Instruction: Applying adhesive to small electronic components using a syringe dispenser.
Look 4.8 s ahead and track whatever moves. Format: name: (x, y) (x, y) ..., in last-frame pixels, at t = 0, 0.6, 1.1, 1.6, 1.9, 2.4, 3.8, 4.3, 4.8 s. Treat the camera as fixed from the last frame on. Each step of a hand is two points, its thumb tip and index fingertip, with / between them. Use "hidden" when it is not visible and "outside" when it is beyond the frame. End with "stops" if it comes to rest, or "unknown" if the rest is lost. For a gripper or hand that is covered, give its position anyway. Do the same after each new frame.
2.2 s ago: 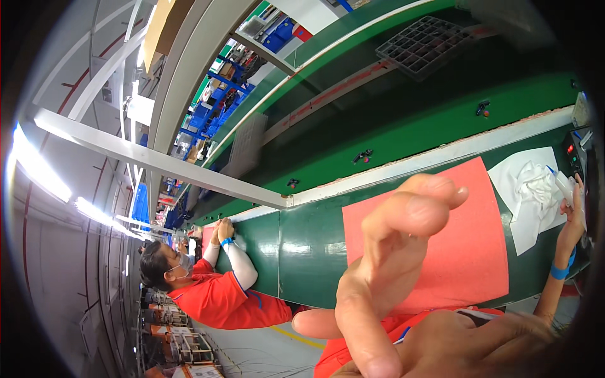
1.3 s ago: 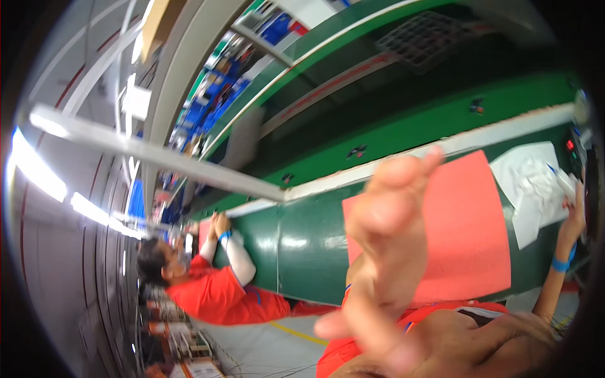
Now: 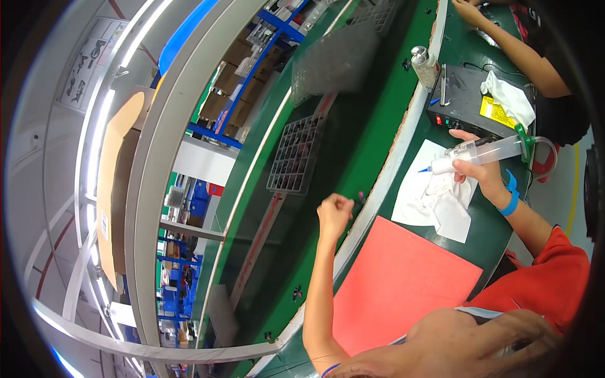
adhesive syringe with blue tip: (482, 154) (451, 206) (455, 215) (449, 232) (447, 240) (444, 240) (451, 239) (446, 252) (446, 252)
small black electronic component: (358, 198) (393, 267) (397, 253) (392, 247) (395, 247) (396, 247) (393, 264) stops
left hand: (353, 203)/(351, 205) (385, 270)/(383, 268) (394, 261)/(398, 258) (393, 255)/(397, 248) stops
right hand: (463, 163)/(457, 139) (416, 228)/(414, 206) (423, 231)/(420, 207) (427, 241)/(423, 220) (423, 251)/(417, 232) (416, 248)/(413, 234) (434, 249)/(427, 224) (425, 262)/(415, 247) (424, 262)/(414, 248)

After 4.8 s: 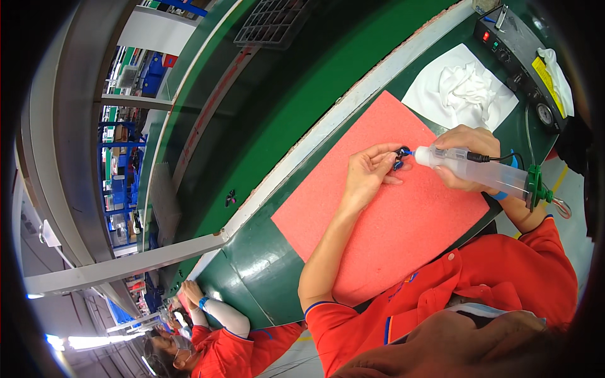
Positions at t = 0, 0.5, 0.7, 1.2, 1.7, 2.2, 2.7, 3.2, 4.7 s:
adhesive syringe with blue tip: (477, 169) (489, 163) (492, 153) (512, 121) (518, 121) (525, 118) (529, 125) (525, 125) (521, 126)
small black electronic component: (401, 157) (358, 122) (312, 99) (324, 97) stops
crumpled white wiping cloth: (466, 92) (466, 92) (466, 92) (466, 92) (466, 92) (466, 92) (474, 94) (486, 106) (467, 102)
white paper sheet: (457, 89) (457, 89) (457, 89) (457, 89) (457, 89) (457, 89) (461, 82) (467, 92) (470, 98)
left hand: (393, 154)/(400, 145) (350, 119)/(352, 113) (303, 96)/(299, 93) (338, 113)/(351, 93) (367, 114)/(358, 93) (433, 128)/(427, 121) (474, 120)/(462, 118) (461, 97)/(478, 76) (426, 54)/(427, 37)
right hand: (442, 170)/(442, 146) (456, 157)/(461, 127) (471, 150)/(472, 112) (495, 112)/(494, 79) (501, 109)/(500, 79) (507, 102)/(509, 75) (507, 104)/(512, 89) (498, 108)/(503, 95) (495, 107)/(499, 92)

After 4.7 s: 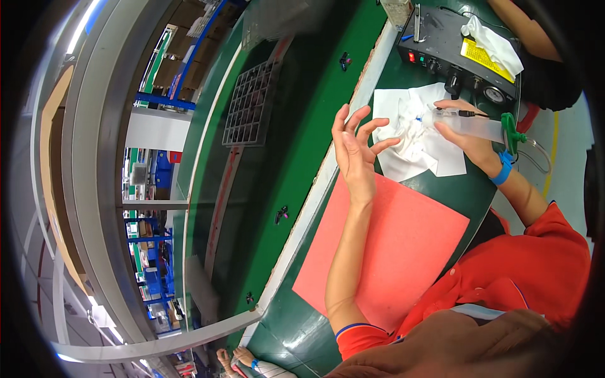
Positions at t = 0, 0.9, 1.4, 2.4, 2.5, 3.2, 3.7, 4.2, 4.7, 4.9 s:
adhesive syringe with blue tip: (473, 126) (478, 131) (478, 130) (469, 133) (459, 136) (462, 139) (465, 139) (436, 184) (431, 187) (429, 187)
small black electronic component: (345, 61) (345, 61) (345, 61) (345, 61) (345, 61) (337, 109) (332, 142) (362, 203) (368, 199) (369, 198)
crumpled white wiping cloth: (416, 135) (416, 135) (417, 139) (403, 141) stops
left hand: (347, 130)/(350, 104) (384, 149)/(361, 128) (402, 148)/(397, 122) (372, 196)/(367, 182) (376, 209)/(367, 197) (330, 80)/(326, 78) (321, 143)/(317, 145) (366, 204)/(366, 202) (371, 203)/(372, 197) (372, 203)/(372, 198)
right hand: (441, 125)/(440, 107) (450, 128)/(448, 106) (449, 129)/(447, 106) (435, 132)/(430, 103) (426, 137)/(422, 109) (421, 142)/(420, 118) (425, 145)/(421, 122) (405, 196)/(397, 167) (402, 199)/(395, 178) (399, 199)/(394, 180)

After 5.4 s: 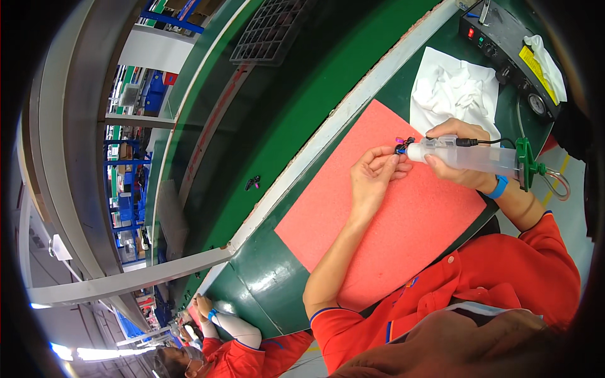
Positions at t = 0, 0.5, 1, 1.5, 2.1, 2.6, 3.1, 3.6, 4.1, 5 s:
adhesive syringe with blue tip: (468, 156) (469, 152) (485, 159) (472, 171) (469, 173) (476, 167) (481, 153) (476, 153) (477, 151) (479, 148)
small black electronic component: (403, 146) (404, 149) (391, 162) (396, 162) (392, 160) (389, 158) (286, 130) stops
right hand: (431, 155)/(435, 138) (436, 155)/(438, 134) (460, 161)/(465, 124) (441, 170)/(442, 146) (437, 171)/(439, 150) (449, 166)/(448, 139) (457, 149)/(460, 118) (457, 148)/(457, 118) unknown

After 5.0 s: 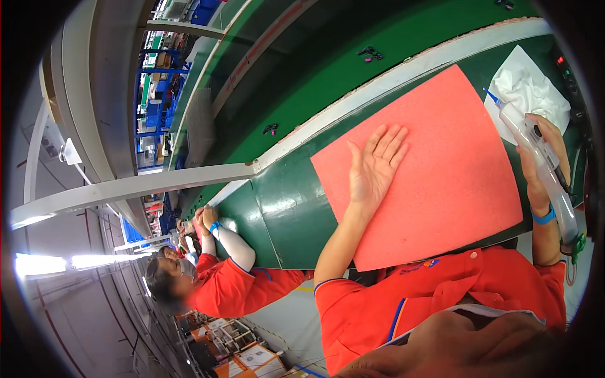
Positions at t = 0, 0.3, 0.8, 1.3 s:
left hand: (348, 140)/(386, 125) (349, 140)/(387, 125) (366, 143)/(378, 164) (378, 145)/(387, 135)

